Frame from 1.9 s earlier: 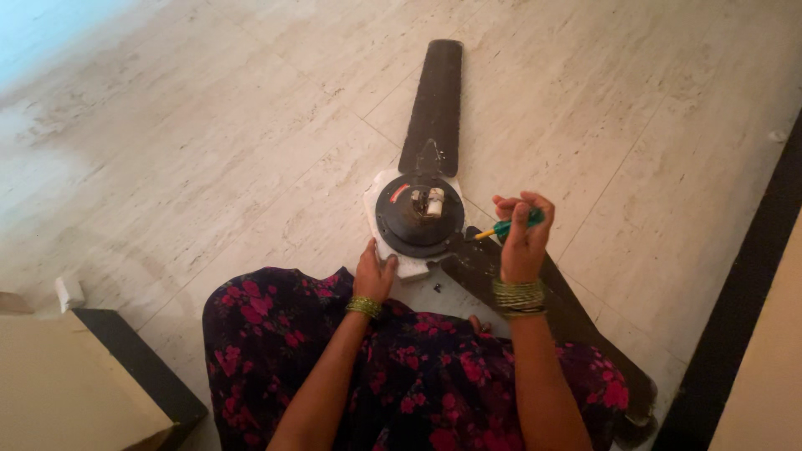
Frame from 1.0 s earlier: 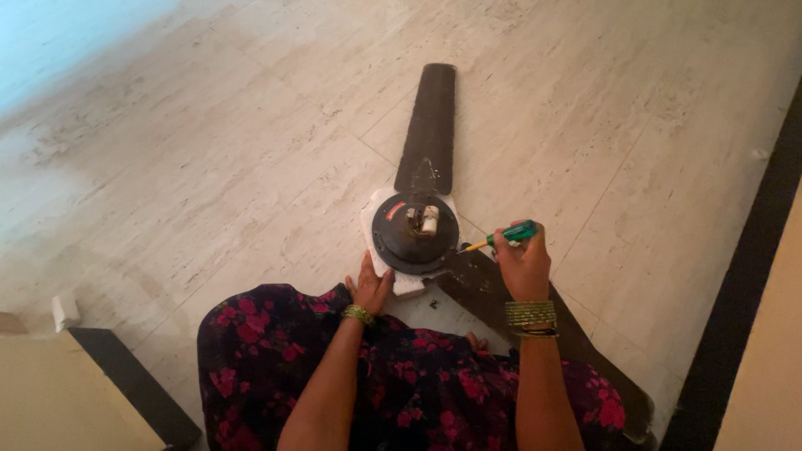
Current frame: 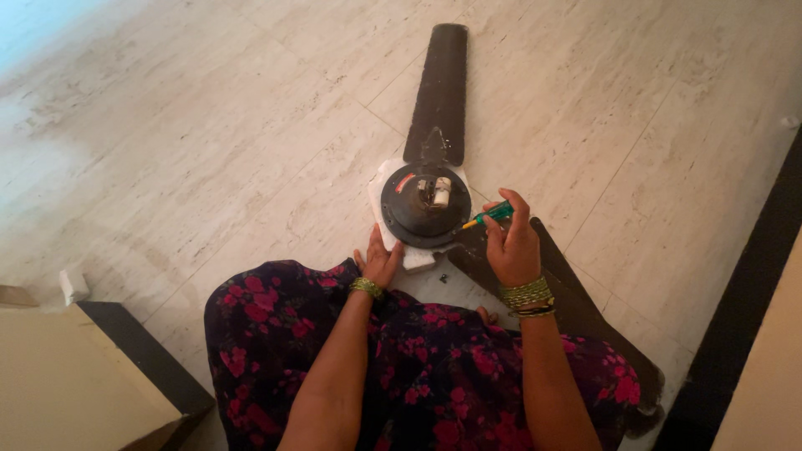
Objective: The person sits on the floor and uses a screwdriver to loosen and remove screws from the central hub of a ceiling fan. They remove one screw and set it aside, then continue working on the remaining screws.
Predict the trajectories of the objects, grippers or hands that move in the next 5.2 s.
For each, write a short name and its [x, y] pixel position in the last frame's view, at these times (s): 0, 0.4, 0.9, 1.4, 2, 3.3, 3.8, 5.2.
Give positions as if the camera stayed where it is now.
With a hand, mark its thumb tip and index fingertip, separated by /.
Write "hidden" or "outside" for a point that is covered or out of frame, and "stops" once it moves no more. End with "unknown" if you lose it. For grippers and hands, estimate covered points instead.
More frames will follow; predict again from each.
right hand: [489, 218]/[505, 190] [489, 217]/[504, 189] [484, 217]/[498, 188] [485, 210]/[494, 188] [481, 210]/[480, 188] [479, 212]/[484, 194] [486, 208]/[492, 187] [493, 209]/[498, 190]

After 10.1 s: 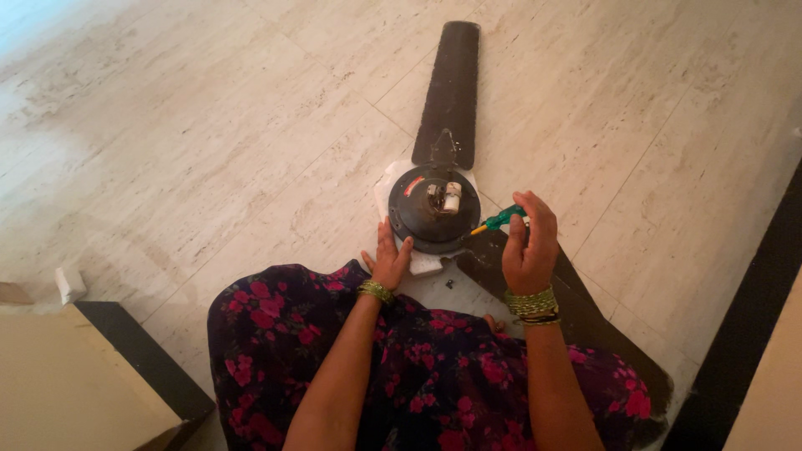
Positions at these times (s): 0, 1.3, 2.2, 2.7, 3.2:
green-handled screwdriver: [497, 219] [504, 220] [529, 279] [514, 279] [517, 280]
left hand: [410, 240]/[385, 219] [410, 243]/[384, 215] [411, 254]/[397, 230] [413, 253]/[398, 228] [384, 239]/[360, 225]
right hand: [513, 216]/[518, 199] [521, 211]/[531, 199] [467, 229]/[475, 228] [457, 238]/[458, 231] [460, 239]/[458, 222]

